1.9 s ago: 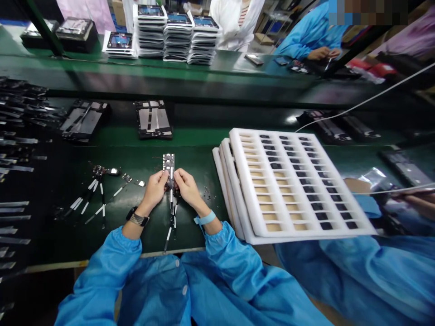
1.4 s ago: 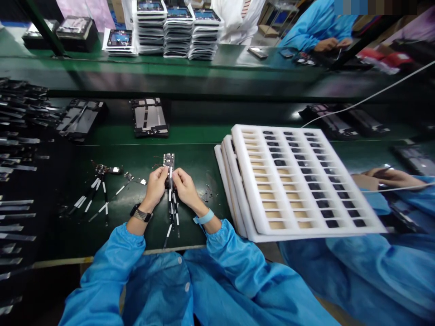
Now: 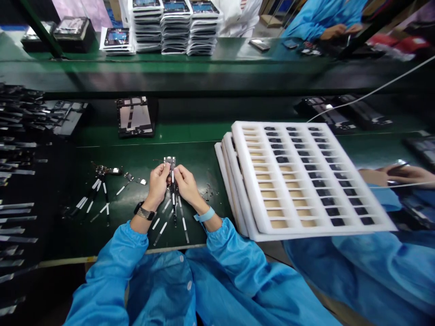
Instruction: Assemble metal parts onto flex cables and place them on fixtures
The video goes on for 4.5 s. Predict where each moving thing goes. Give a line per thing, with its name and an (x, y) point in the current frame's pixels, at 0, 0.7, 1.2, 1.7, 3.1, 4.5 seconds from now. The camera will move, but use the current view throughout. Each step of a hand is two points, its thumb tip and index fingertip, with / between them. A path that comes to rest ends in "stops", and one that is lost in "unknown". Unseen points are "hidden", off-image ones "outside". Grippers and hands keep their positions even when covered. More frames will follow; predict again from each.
bunch of flex cables with white strips: (170, 201) (169, 203) (168, 203) (169, 205) (171, 206) (173, 214)
left hand: (172, 162)/(171, 171) (174, 164)/(172, 175) (170, 161)/(168, 172) (169, 163)/(169, 170) (172, 166)/(171, 173) (180, 178)/(175, 185)

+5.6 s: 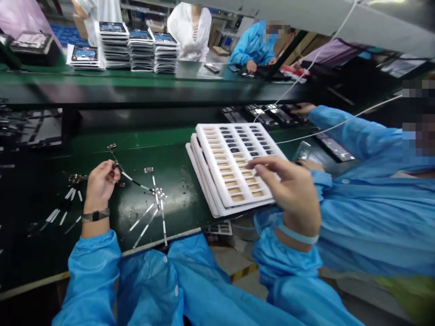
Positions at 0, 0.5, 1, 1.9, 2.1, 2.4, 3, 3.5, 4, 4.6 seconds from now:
black flex cable with small board: (116, 159) (108, 157) (107, 155) (110, 151) (112, 149) (116, 161) (129, 164) (135, 174) (141, 176) (148, 193)
small black parts: hidden (233, 152) (235, 148) (247, 143) (216, 161) (164, 198) (160, 176) (159, 178) (159, 179) (157, 183)
left hand: (116, 160)/(115, 165) (118, 162)/(116, 164) (106, 143)/(102, 143) unknown
right hand: (250, 166)/(242, 164) (238, 152)/(235, 152) (234, 153)/(232, 149) (251, 142)/(249, 135) (217, 166)/(217, 159) (167, 200)/(163, 192) (154, 173)/(152, 172) (154, 172)/(156, 175) (154, 175)/(158, 178) (149, 186)/(152, 189)

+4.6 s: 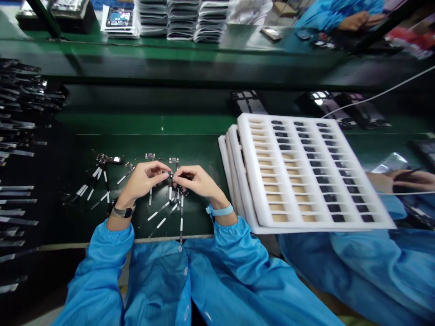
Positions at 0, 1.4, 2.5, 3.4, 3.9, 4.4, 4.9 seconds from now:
black flex cable with small board: (170, 187) (168, 191) (167, 193) (168, 194) (167, 186) (189, 75) (212, 103)
left hand: (170, 176)/(170, 172) (171, 178)/(172, 177) (172, 181)/(172, 179) (172, 182)/(171, 179) (167, 172)/(165, 168) (175, 61)/(175, 49) (210, 118)/(212, 122)
right hand: (172, 180)/(174, 183) (171, 183)/(174, 185) (171, 185)/(174, 186) (171, 185)/(172, 185) (175, 175)/(181, 179) (202, 149)/(200, 162) (205, 149)/(204, 152)

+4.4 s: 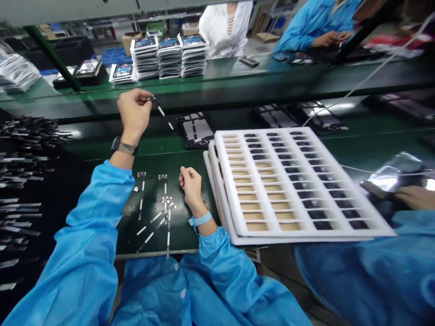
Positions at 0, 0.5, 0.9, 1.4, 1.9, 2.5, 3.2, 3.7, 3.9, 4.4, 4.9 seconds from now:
black flex cable with small board: (162, 112) (193, 127) (133, 137) stops
black flex cable with small board: (142, 192) (142, 192) (142, 192) (142, 192) (137, 190) (143, 193) (144, 193) (148, 196) (151, 199) (155, 204) (154, 206)
small black parts: hidden hidden hidden hidden (173, 179) (174, 182) (174, 182) (171, 183) (169, 185) (168, 191) (167, 192)
left hand: (153, 104)/(151, 96) (195, 139)/(198, 141) (162, 147)/(162, 146) (143, 177)/(145, 174) (133, 177)/(127, 174) (141, 185)/(137, 181) (143, 184)/(138, 181) (147, 186)/(144, 183) (154, 188)/(154, 184) (159, 193)/(160, 190) (160, 195)/(161, 193)
right hand: (182, 166)/(183, 178) (189, 166)/(189, 168) (183, 169)/(182, 170) (174, 175)/(175, 175) (171, 176)/(172, 177) (171, 175)/(171, 177) (172, 178)/(173, 179) (167, 180)/(169, 182) (163, 186)/(166, 188) (160, 194)/(163, 196) (158, 196)/(163, 199)

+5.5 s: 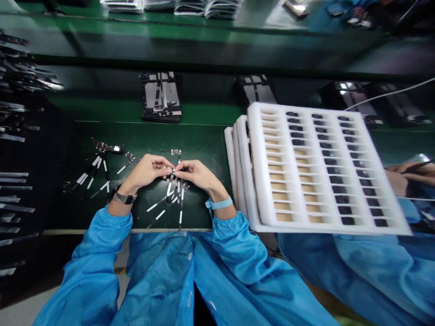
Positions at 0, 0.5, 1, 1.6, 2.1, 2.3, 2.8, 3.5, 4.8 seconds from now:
black flex cable with small board: (170, 186) (170, 187) (170, 191) (214, 40) (279, 64) (277, 67) (197, 90) stops
black flex cable with small board: (179, 159) (179, 159) (179, 159) (179, 159) (179, 159) (179, 159) (179, 159) (177, 165) (165, 166)
small black parts: (181, 169) (181, 170) hidden hidden hidden hidden hidden hidden (190, 157)
left hand: (174, 173)/(173, 170) (175, 175)/(173, 172) (170, 170)/(169, 166) (185, 39)/(179, 36) (250, 95)/(251, 100) (238, 104)/(242, 106) (178, 125)/(178, 121) (173, 153)/(172, 152) (155, 153)/(150, 148)
right hand: (173, 175)/(175, 176) (172, 177)/(175, 176) (175, 169)/(175, 170) (194, 146)/(192, 147) (199, 145)/(198, 144) (201, 144)/(200, 143) (194, 148)/(196, 148) (187, 154)/(187, 152) (184, 156)/(185, 156)

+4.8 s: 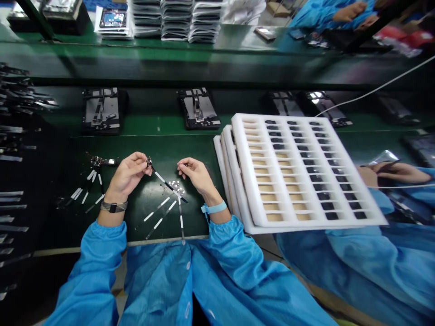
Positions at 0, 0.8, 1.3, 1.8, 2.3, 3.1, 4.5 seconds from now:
black flex cable with small board: (159, 177) (161, 177) (165, 177) (168, 182) (169, 184) (170, 185) (168, 198)
left hand: (149, 164)/(145, 160) (152, 166)/(149, 162) (157, 168)/(153, 163) (162, 170)/(157, 166) (163, 171)/(159, 167) (166, 171)/(162, 169) (167, 179)/(163, 176)
right hand: (177, 165)/(179, 165) (178, 163)/(180, 167) (175, 168)/(177, 169) (181, 170)/(179, 170) (181, 170)/(178, 171) (174, 172)/(175, 173) (176, 174)/(176, 173)

